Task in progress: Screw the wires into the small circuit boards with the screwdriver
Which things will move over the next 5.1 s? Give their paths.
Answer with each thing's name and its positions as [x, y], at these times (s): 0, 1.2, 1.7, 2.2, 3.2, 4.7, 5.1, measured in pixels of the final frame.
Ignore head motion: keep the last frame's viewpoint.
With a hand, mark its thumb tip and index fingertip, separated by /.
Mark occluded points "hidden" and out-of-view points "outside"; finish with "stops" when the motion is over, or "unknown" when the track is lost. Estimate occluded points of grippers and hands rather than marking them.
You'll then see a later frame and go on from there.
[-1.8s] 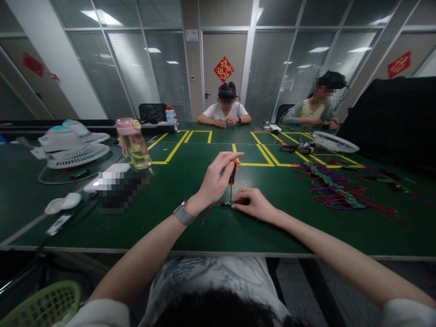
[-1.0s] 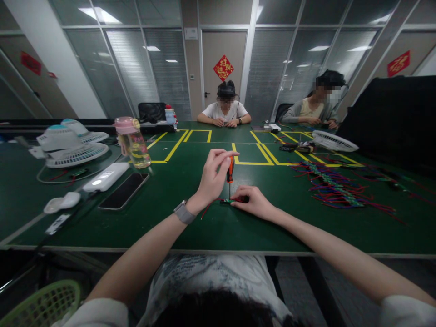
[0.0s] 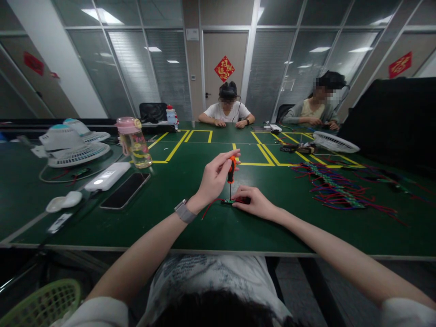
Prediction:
orange and black screwdriver: [231, 178] [228, 170] [226, 170] [231, 172] [234, 175] [230, 173] [229, 173]
left hand: [233, 161]/[243, 153] [237, 163]/[240, 162] [236, 163]/[239, 162] [235, 163]/[241, 159] [236, 163]/[241, 159] [229, 158]/[237, 148] [227, 157]/[235, 146]

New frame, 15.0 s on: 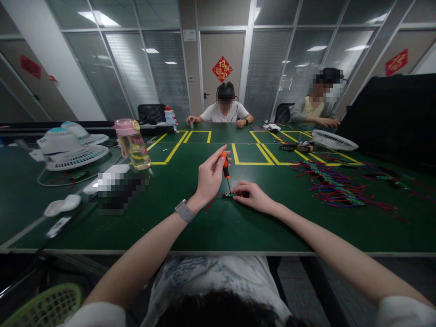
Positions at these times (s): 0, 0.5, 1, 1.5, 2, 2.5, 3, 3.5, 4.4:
orange and black screwdriver: [226, 173] [227, 174] [227, 175] [227, 174] [227, 173] [229, 173] [232, 173] stops
left hand: [225, 158]/[228, 146] [228, 160]/[231, 149] [231, 161]/[232, 153] [227, 159]/[231, 151] [224, 158]/[231, 148] [228, 159]/[233, 146] [239, 161]/[242, 152] [245, 152]/[248, 152] [245, 160]/[246, 154]

